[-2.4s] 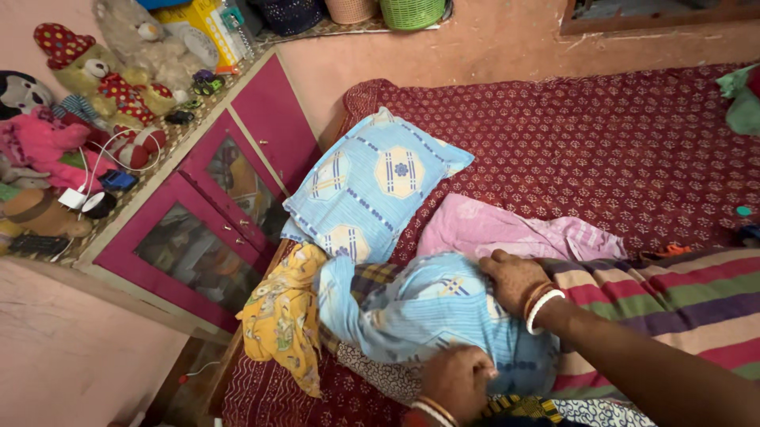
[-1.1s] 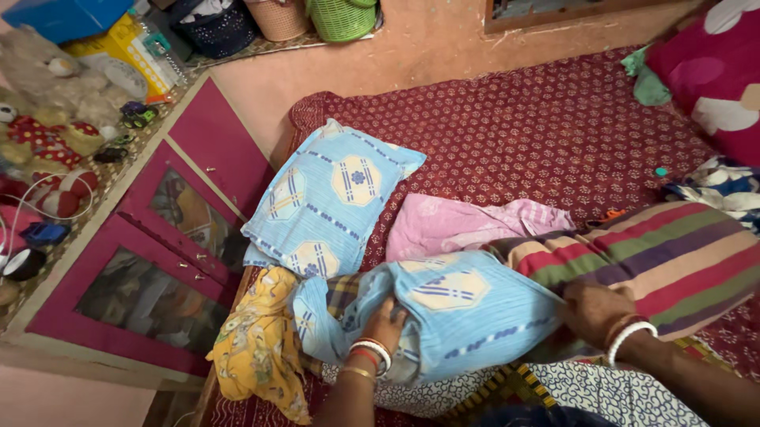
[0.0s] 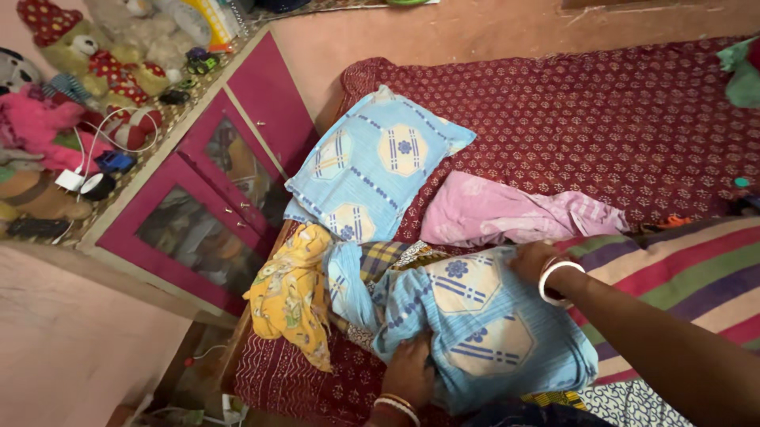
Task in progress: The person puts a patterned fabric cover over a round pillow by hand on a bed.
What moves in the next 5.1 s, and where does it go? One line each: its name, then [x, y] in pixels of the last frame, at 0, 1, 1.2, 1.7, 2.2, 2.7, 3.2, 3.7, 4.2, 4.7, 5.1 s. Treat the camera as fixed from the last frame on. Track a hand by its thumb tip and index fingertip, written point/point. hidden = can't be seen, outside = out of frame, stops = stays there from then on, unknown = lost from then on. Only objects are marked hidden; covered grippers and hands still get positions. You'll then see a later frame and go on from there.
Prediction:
striped bolster pillow: [641, 302] [629, 276] [625, 278] [633, 275] [648, 275] [657, 285] [693, 307] [696, 295] [704, 291] outside [688, 270]
blue patterned bolster cover: [475, 326] [473, 283] [473, 278] [477, 279] [493, 292] [497, 298] [517, 301] [525, 317] [544, 333] [578, 272] [485, 241]
left hand: [431, 367]/[430, 328] [435, 281]/[421, 265] [430, 275]/[418, 257] [427, 276]/[418, 258] [431, 296]/[425, 271] [427, 336]/[426, 306] [459, 255]/[442, 243] [515, 314]/[482, 271] [531, 341]/[505, 303] [534, 250]/[543, 228] [463, 285]/[481, 265]
right hand: [514, 271]/[521, 265] [565, 334]/[568, 331] [557, 313]/[556, 315] [579, 327]/[571, 338] [622, 338]/[621, 330] [631, 232]/[646, 208] [661, 312]/[663, 248] [707, 271]/[663, 250] [708, 281]/[657, 242] outside [737, 344]/[731, 315]

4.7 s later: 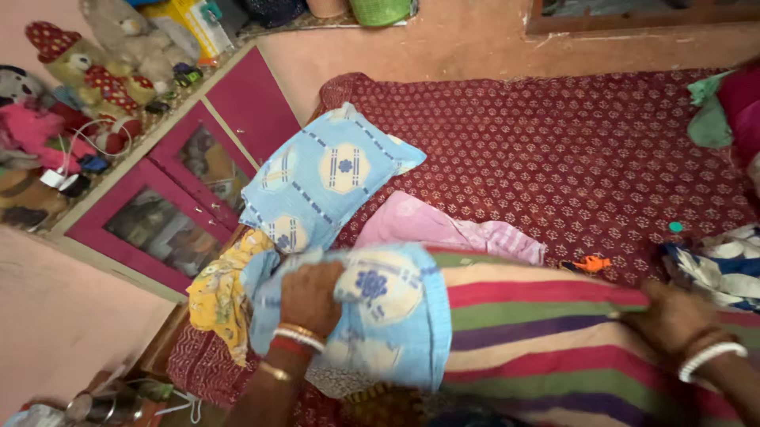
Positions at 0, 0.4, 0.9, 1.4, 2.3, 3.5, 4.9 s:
striped bolster pillow: [546, 338] [512, 322] [486, 325] [435, 327] [412, 344] [439, 340] [450, 348]
blue patterned bolster cover: [368, 314] [320, 271] [338, 303] [320, 317] [314, 321] [323, 335] [340, 332]
left hand: [332, 289]/[341, 269] [291, 310]/[307, 294] [323, 355]/[326, 349] [271, 301]/[269, 306] [256, 300]/[252, 280] [278, 369]/[256, 300] [294, 331]/[277, 282]
right hand: [613, 313]/[642, 304] [572, 400]/[577, 371] [495, 285]/[506, 292] [368, 294]/[390, 300] [402, 311]/[419, 313] [380, 265]/[399, 270] [421, 283]/[445, 280]

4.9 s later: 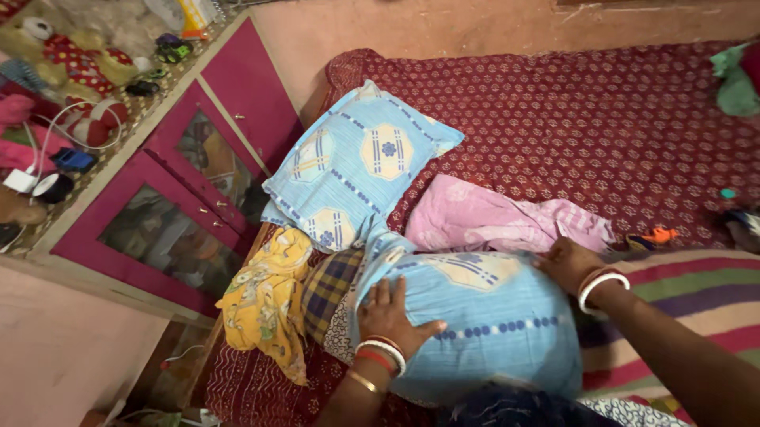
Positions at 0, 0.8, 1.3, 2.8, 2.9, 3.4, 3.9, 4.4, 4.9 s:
striped bolster pillow: [617, 320] [608, 309] [608, 312] [610, 314] [607, 315] [605, 314] [603, 314] [595, 318] [602, 282]
blue patterned bolster cover: [469, 323] [455, 311] [460, 317] [457, 316] [456, 316] [454, 317] [452, 319] [456, 323] [462, 297]
left hand: [444, 326]/[399, 276] [456, 315]/[431, 267] [455, 328]/[431, 274] [453, 334]/[430, 280] [453, 334]/[429, 279] unknown
right hand: [534, 262]/[553, 257] [542, 354]/[538, 350] [622, 330]/[636, 326] [607, 306]/[618, 308] [644, 319]/[657, 317] outside/[747, 418] [588, 297]/[595, 286] [509, 247]/[532, 225] [495, 290]/[497, 252]

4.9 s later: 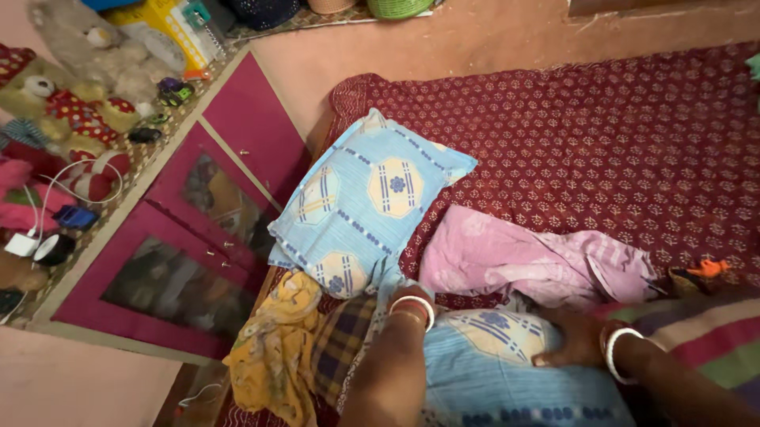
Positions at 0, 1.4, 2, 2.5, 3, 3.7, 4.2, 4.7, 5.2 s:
striped bolster pillow: [677, 362] [713, 419] [687, 425] [673, 411] [691, 426] [679, 424] [659, 416] [664, 395] [674, 406]
blue patterned bolster cover: [499, 368] [505, 391] [489, 399] [479, 391] [480, 391] [475, 394] [473, 384] [481, 380] [481, 388]
left hand: [429, 276]/[426, 275] [466, 338]/[463, 343] outside outside outside outside outside outside outside
right hand: [539, 366]/[537, 313] [621, 320]/[629, 319] [621, 397]/[642, 409] [603, 407]/[638, 400] [650, 367]/[675, 364] outside outside outside outside/[497, 424]

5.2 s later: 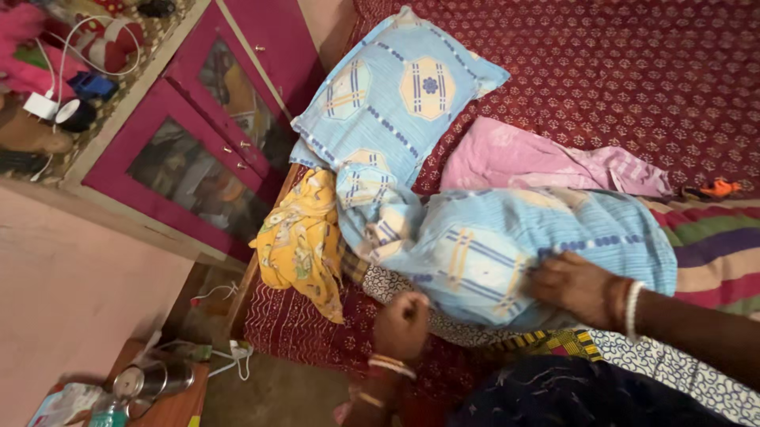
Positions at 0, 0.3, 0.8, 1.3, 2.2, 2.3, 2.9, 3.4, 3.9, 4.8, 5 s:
striped bolster pillow: [695, 255] [687, 259] [693, 270] [700, 280] [697, 305] [704, 299] [680, 250] [661, 274] [641, 261] [658, 267] [659, 266]
blue patterned bolster cover: [511, 251] [504, 258] [512, 264] [521, 266] [527, 280] [529, 277] [515, 225] [496, 259] [496, 275] [484, 253] [477, 258]
left hand: [422, 299]/[424, 303] [447, 229]/[433, 225] [467, 227]/[421, 212] [471, 240]/[437, 212] [455, 295]/[427, 260] [459, 285]/[432, 252] [440, 242]/[418, 222] [425, 307]/[413, 276] [401, 218]/[371, 209] [436, 297]/[427, 290] [438, 292]/[428, 291]
right hand: [557, 308]/[520, 283] [522, 327]/[500, 316] [587, 250]/[587, 223] [594, 267]/[599, 237] [682, 289]/[688, 241] [703, 271]/[713, 222] [695, 328]/[698, 297] [544, 228]/[551, 227] [454, 292]/[431, 266] [517, 211]/[512, 204] [506, 217]/[501, 208]

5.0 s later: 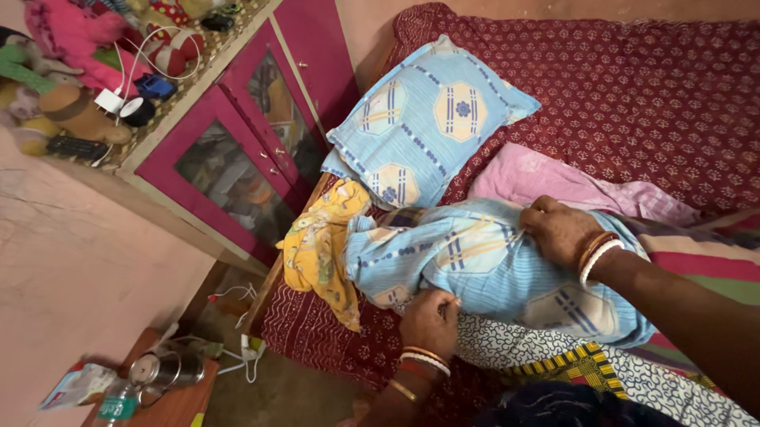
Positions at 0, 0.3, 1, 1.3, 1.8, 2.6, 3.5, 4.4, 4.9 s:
striped bolster pillow: [683, 291] [683, 292] [690, 280] [693, 284] [704, 289] [673, 288] [662, 284] [697, 279] [684, 268]
blue patterned bolster cover: [499, 270] [495, 269] [502, 269] [501, 275] [513, 287] [511, 299] [512, 295] [525, 274] [521, 271]
left hand: [459, 300]/[449, 299] [468, 312]/[462, 317] [503, 343]/[494, 344] [506, 349]/[494, 351] [414, 230]/[406, 235] [467, 213]/[459, 220] [447, 241]/[427, 256] [459, 217]/[439, 212] [459, 271]/[432, 262]
right hand: [530, 234]/[525, 225] [531, 236]/[522, 228] [507, 289]/[481, 279] [532, 296]/[502, 285] [553, 337]/[525, 311] [533, 289]/[513, 263] [491, 232]/[510, 241] [573, 219]/[584, 219] [631, 300]/[648, 312]

